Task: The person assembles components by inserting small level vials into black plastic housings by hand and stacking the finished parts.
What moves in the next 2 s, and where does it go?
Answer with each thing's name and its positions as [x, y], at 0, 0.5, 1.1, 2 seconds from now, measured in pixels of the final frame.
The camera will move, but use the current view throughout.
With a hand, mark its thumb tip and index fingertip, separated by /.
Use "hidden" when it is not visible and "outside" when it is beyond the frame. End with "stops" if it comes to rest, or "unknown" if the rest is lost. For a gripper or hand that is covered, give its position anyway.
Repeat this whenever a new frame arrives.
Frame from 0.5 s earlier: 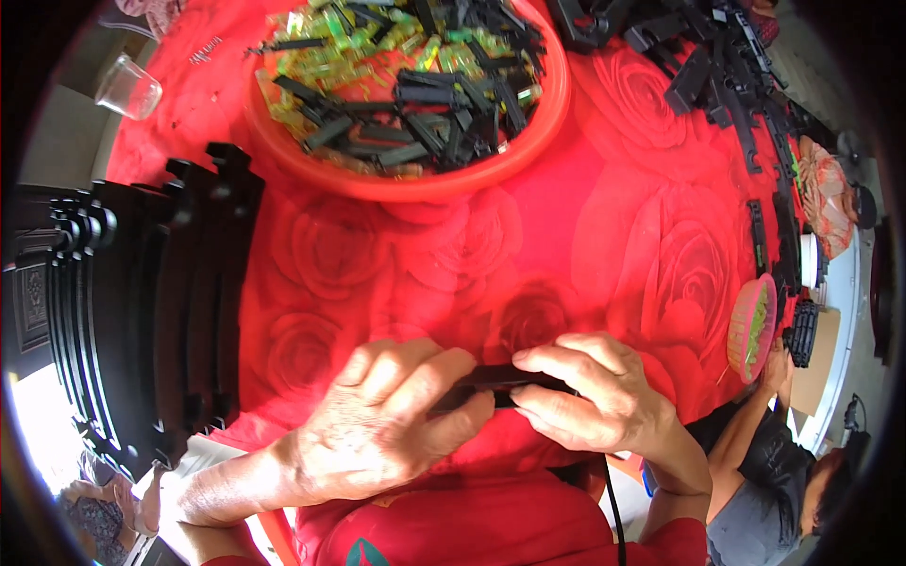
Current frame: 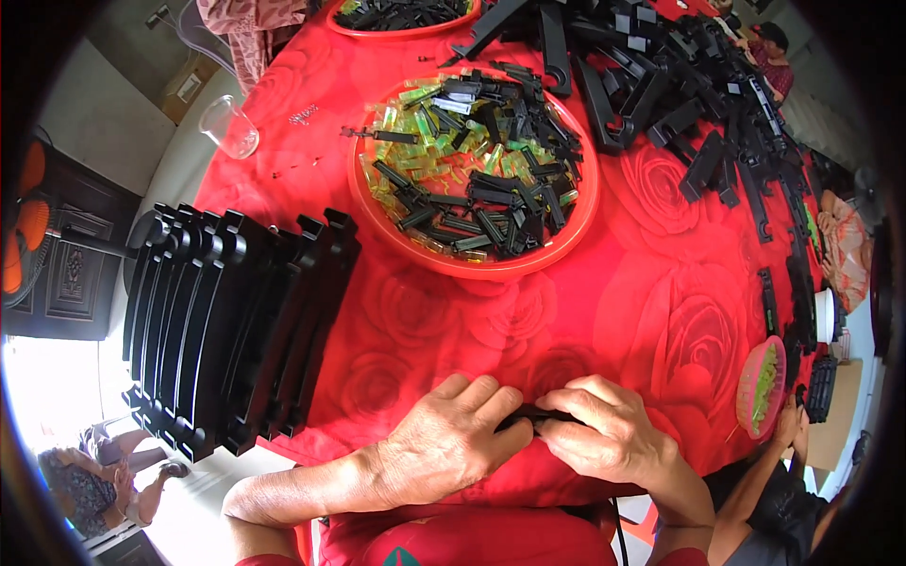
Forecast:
long black plastic housing: [529, 415] [522, 381] stops
left hand: [499, 445]/[518, 425] [491, 412]/[517, 393] [493, 416]/[512, 395] [482, 413]/[506, 395]
right hand: [551, 429]/[543, 424] [544, 401]/[542, 393] stops

